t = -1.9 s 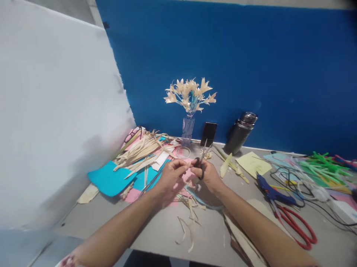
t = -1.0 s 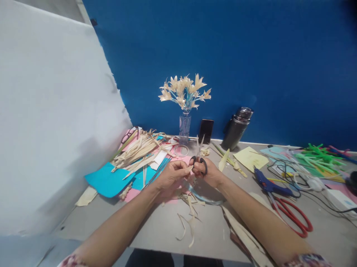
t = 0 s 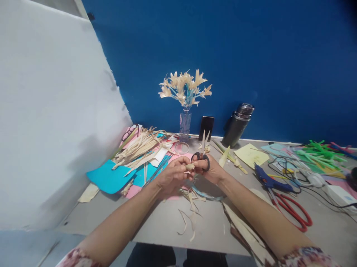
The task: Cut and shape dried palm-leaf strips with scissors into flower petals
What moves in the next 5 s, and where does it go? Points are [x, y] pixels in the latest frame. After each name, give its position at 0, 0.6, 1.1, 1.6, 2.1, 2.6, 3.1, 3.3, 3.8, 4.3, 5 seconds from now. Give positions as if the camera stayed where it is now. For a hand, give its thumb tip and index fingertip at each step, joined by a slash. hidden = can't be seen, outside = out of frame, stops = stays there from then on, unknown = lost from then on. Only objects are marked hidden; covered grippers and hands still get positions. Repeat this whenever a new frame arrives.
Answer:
small black-handled scissors: [202, 152] [203, 152] [202, 154] [192, 158] [185, 167] [184, 167] [183, 167] [188, 163] [188, 167] stops
small dried palm-leaf piece: [190, 167] [191, 166] [187, 162] [179, 156] [177, 155] stops
left hand: [189, 169]/[188, 167] [189, 164]/[185, 168] [187, 162]/[186, 163] [184, 159]/[180, 161] [179, 160]/[178, 161] [178, 160]/[177, 161] [177, 162]/[176, 163] [177, 160]/[176, 159] [176, 159]/[173, 159] [176, 159]/[174, 158] [176, 155]/[173, 157]
right hand: [193, 165]/[194, 164] [195, 160]/[195, 162] [190, 163]/[194, 160] [186, 165]/[188, 172] [181, 176]/[186, 183] [180, 174]/[187, 187] [181, 176]/[190, 185] [184, 169]/[190, 180] [188, 176]/[193, 185] [189, 179]/[195, 185] [187, 179]/[197, 185]

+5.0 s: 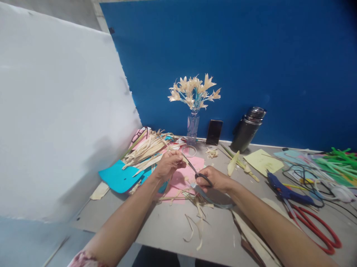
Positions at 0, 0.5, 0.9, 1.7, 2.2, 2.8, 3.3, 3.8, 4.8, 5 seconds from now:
small black-handled scissors: [196, 171] [208, 158] [211, 158] [201, 161] [194, 169] [195, 168] [193, 168] [193, 169] [194, 169] [203, 161]
small dried palm-leaf piece: [184, 159] [194, 166] [196, 163] [192, 165] [186, 159] [186, 157] [187, 157] [186, 157] [186, 156] [191, 161]
left hand: [184, 157]/[180, 159] [194, 165]/[191, 168] [195, 163]/[193, 165] [193, 165]/[191, 167] [187, 163]/[186, 164] [190, 159]/[187, 160] [190, 160]/[187, 162] [190, 159]/[187, 161] [190, 160]/[185, 161] [192, 162]/[188, 164]
right hand: [194, 183]/[205, 189] [197, 168]/[199, 165] [197, 164]/[202, 163] [193, 170]/[196, 174] [191, 176]/[195, 186] [194, 173]/[193, 183] [189, 177]/[193, 186] [188, 178]/[195, 186] [189, 178]/[197, 186] [192, 170]/[196, 172]

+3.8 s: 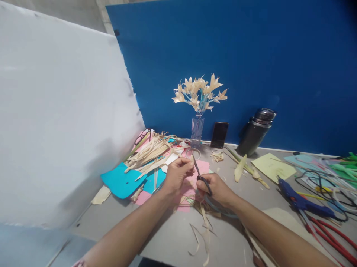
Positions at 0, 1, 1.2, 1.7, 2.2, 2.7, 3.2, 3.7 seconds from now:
small black-handled scissors: [199, 174] [199, 174] [209, 165] [215, 162] stops
small dried palm-leaf piece: [191, 161] [191, 160] [197, 166] [202, 171] [204, 170] [205, 180] [206, 182] [208, 183]
left hand: [195, 163]/[192, 166] [195, 164]/[191, 165] [199, 167]/[194, 168] [202, 175]/[197, 171] [204, 174]/[199, 167] [205, 180]/[203, 182] [209, 185]/[204, 184] [209, 187]/[204, 187]
right hand: [193, 184]/[201, 193] [195, 184]/[203, 193] [198, 175]/[202, 177] [205, 172]/[207, 166] [204, 173]/[206, 169] [205, 178]/[206, 172] [206, 178]/[206, 176] [212, 175]/[210, 178]

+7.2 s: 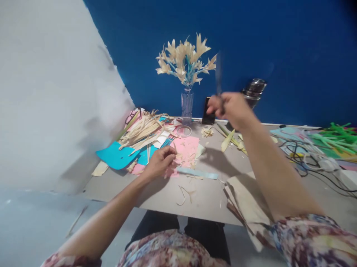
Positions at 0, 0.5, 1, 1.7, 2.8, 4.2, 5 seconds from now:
small black-handled scissors: [219, 95] [195, 145] [193, 150] [188, 150] [193, 151] [190, 153] [190, 153]
wide dried palm-leaf strip: hidden hidden hidden hidden [154, 121] [180, 172] [186, 178]
left hand: [173, 158]/[175, 159] [203, 157]/[200, 143] [201, 160]/[205, 151] [199, 161]/[202, 154] [155, 131]/[153, 135] [196, 155]/[190, 158] [195, 159]/[196, 159]
right hand: [216, 103]/[211, 113] [191, 155]/[193, 157] [194, 163]/[194, 161] [195, 160]/[193, 161] [200, 156]/[198, 153] [194, 146]/[192, 148] [191, 151]/[187, 152]

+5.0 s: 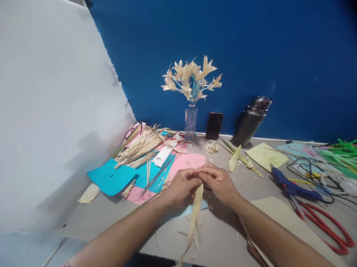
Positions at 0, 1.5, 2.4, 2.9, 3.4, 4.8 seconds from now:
wide dried palm-leaf strip: [196, 208] [197, 170] [204, 183] [205, 181] [205, 189] [236, 146]
left hand: [206, 182]/[206, 181] [198, 171]/[194, 169] [199, 179]/[196, 184] [194, 169]/[194, 173] [205, 183]/[199, 193] [163, 152]/[159, 155]
right hand: [200, 172]/[195, 173] [205, 174]/[205, 178] [208, 182]/[217, 192] [213, 182]/[221, 192] [210, 187]/[215, 193] [237, 144]/[238, 152]

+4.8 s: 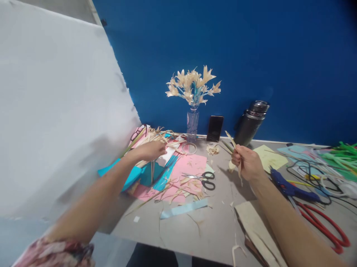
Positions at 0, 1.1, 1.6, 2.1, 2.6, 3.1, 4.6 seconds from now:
wide dried palm-leaf strip: [235, 148] [231, 151] [228, 152] [224, 153] [220, 158] [214, 159] [200, 171]
thin dried palm-leaf strip: [152, 171] [152, 171] [156, 167] [154, 170] [139, 182] hidden hidden
left hand: [167, 153]/[163, 156] [150, 174]/[152, 175] [160, 178]/[157, 184] [150, 181]/[154, 177] [136, 200]/[135, 196] unknown
right hand: [235, 146]/[236, 153] [231, 149]/[233, 154] [228, 150]/[230, 156] [225, 152]/[228, 160] [219, 156]/[226, 167] [215, 163]/[217, 168] [204, 173]/[209, 180]

